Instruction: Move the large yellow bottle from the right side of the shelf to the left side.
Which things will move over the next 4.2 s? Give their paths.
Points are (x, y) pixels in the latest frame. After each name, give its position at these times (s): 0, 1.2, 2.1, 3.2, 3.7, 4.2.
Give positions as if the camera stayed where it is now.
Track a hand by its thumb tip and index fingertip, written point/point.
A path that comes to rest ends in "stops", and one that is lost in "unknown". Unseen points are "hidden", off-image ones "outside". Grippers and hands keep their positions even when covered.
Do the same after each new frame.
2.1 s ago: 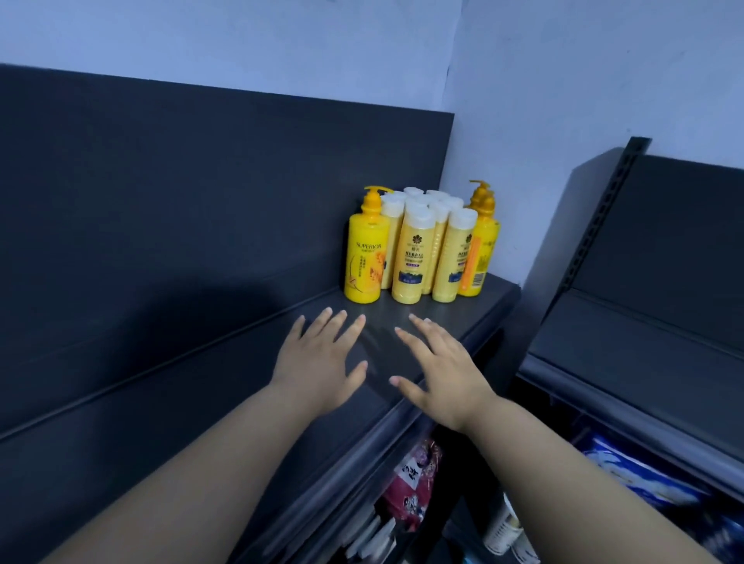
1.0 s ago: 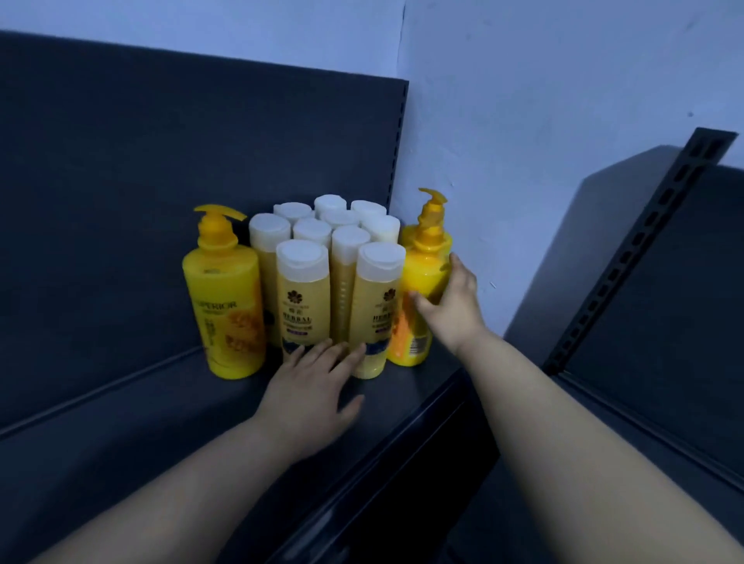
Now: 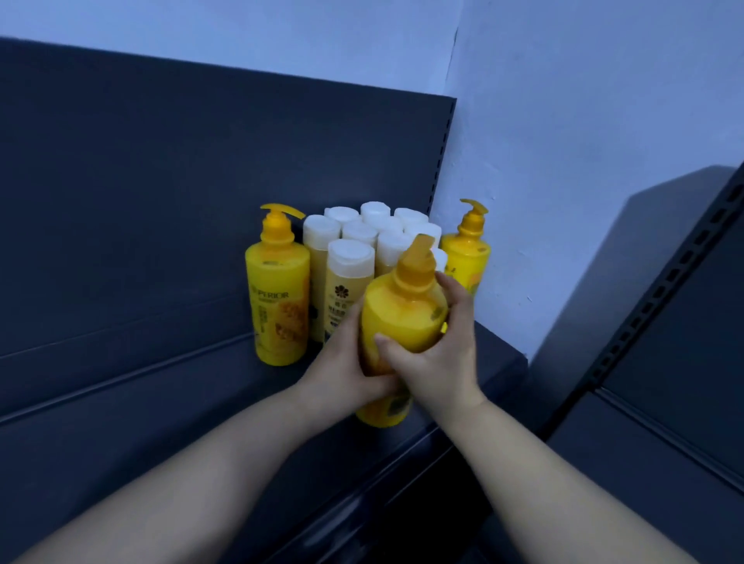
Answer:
large yellow pump bottle: (399, 337) (126, 392) hidden hidden hidden hidden
left hand: (414, 374)/(379, 291) (214, 408)/(175, 326) outside unknown
right hand: (374, 336)/(432, 269) (143, 392)/(240, 324) unknown

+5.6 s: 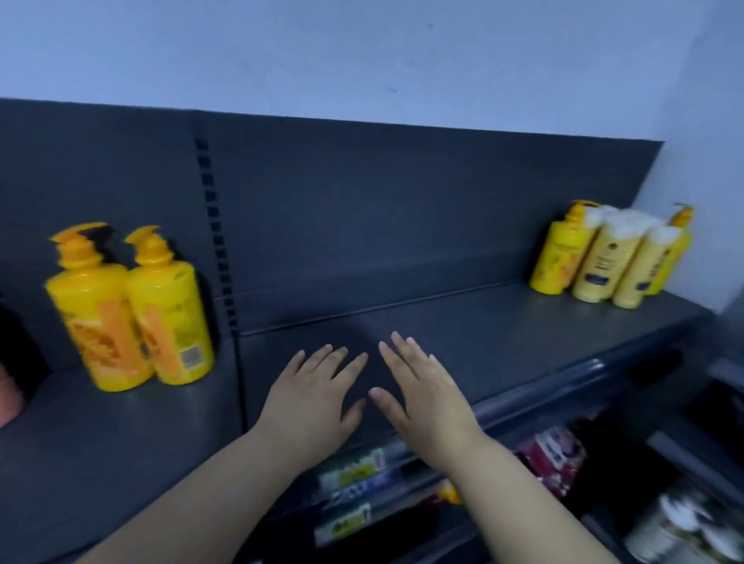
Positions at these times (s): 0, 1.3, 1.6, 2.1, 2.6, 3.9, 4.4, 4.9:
large yellow pump bottle: (561, 252) (561, 252) (561, 252) (561, 252) (563, 250) (558, 273) (474, 362) (338, 330)
left hand: (370, 398)/(367, 349) (644, 295)/(627, 270) (608, 279)/(588, 259) (577, 245)/(563, 215) (580, 249)/(553, 233) (580, 277)/(531, 259) (483, 362)/(417, 337) (346, 339)/(284, 327)
right hand: (384, 394)/(382, 335) (680, 300)/(688, 274) (622, 265)/(626, 243) (580, 233)/(583, 215) (579, 239)/(587, 218) (560, 284)/(543, 247) (463, 388)/(437, 315) (322, 359)/(300, 295)

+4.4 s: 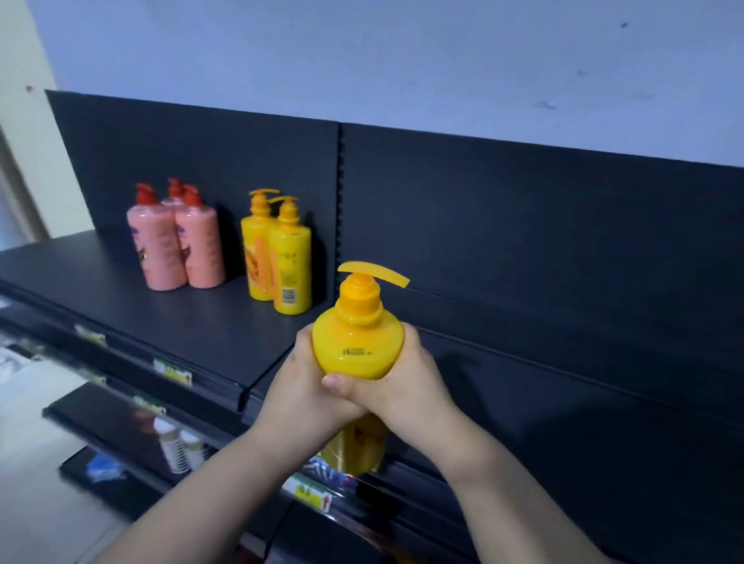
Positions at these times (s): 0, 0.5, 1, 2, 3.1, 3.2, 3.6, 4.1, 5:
large yellow pump bottle: (357, 374) (312, 320) (251, 308) (289, 292) (267, 293) stops
left hand: (384, 391)/(344, 330) (324, 314)/(297, 285) (256, 291)/(231, 262) (249, 276)/(246, 244) (454, 436)/(480, 390) (493, 460)/(520, 411) (651, 439)/(678, 393) outside outside
right hand: (319, 383)/(371, 320) (280, 309)/(317, 265) (213, 290)/(253, 255) (222, 257)/(275, 253) (456, 424)/(521, 377) (496, 451)/(565, 408) (669, 451)/(743, 415) outside outside

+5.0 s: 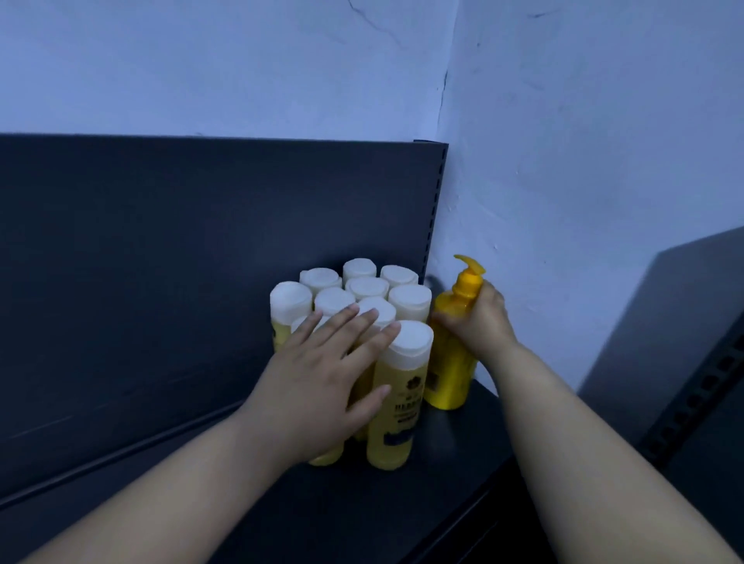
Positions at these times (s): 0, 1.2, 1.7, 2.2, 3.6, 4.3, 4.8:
large yellow pump bottle: (455, 342) (493, 389) (359, 448) hidden hidden hidden hidden
left hand: (384, 385)/(387, 324) (524, 428)/(474, 366) (426, 542)/(332, 386) unknown
right hand: (428, 313)/(469, 287) (465, 399)/(512, 336) (297, 546)/(390, 356) unknown

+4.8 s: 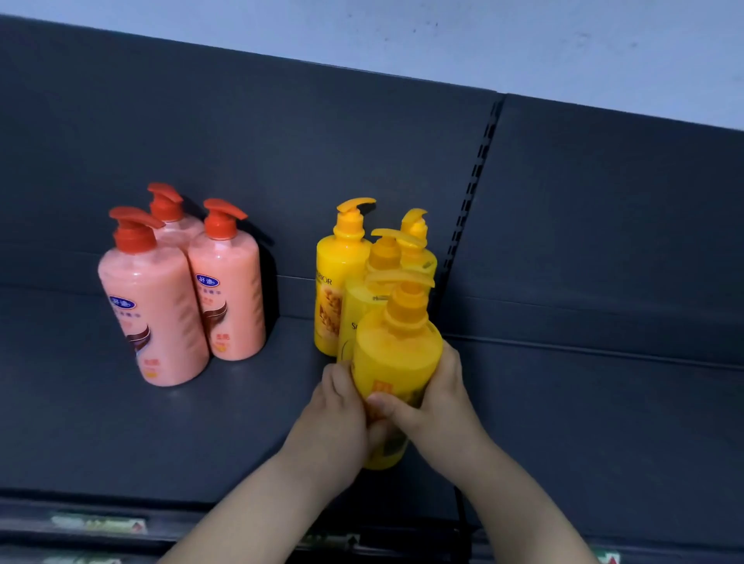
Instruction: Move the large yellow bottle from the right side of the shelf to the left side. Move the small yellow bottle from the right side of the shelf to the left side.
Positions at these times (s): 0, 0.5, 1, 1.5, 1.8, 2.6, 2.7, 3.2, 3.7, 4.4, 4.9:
large yellow pump bottle: (393, 372) (392, 368) (369, 390) stops
left hand: (395, 406)/(356, 358) (409, 442)/(379, 423) (571, 479)/(558, 414) outside outside outside outside outside outside outside outside
right hand: (366, 401)/(421, 323) (386, 404)/(416, 350) (597, 432)/(562, 368) outside outside outside outside outside outside outside outside

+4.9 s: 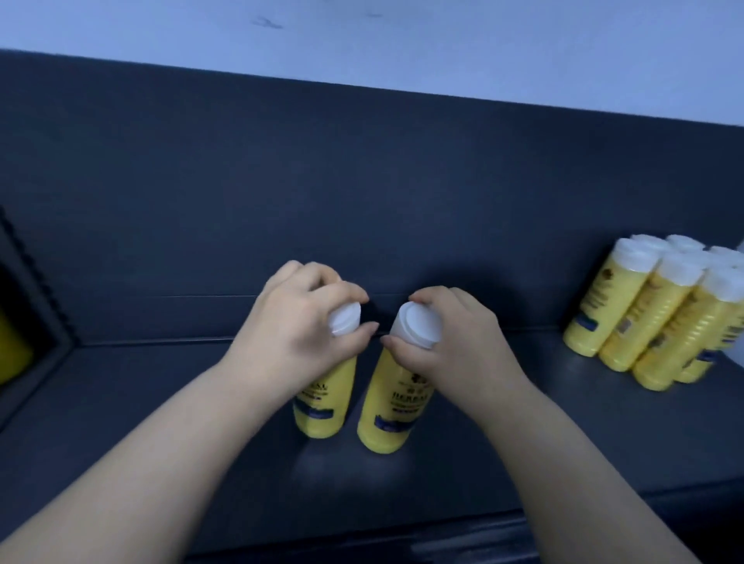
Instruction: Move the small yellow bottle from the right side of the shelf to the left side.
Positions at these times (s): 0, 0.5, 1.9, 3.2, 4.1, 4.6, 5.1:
small yellow bottle with white cap: (328, 372) (211, 379) (5, 330) outside hidden hidden hidden
small yellow bottle with white cap: (399, 379) (269, 371) (80, 304) (69, 313) hidden hidden hidden
left hand: (377, 324)/(364, 302) (232, 315)/(227, 303) (61, 261)/(78, 254) (329, 295)/(334, 216) outside (652, 341)/(668, 289) (696, 291)/(713, 248)
right hand: (380, 337)/(405, 290) (244, 317)/(273, 280) (85, 258)/(123, 232) (343, 312)/(359, 241) outside (703, 346)/(691, 304) (743, 288)/outside

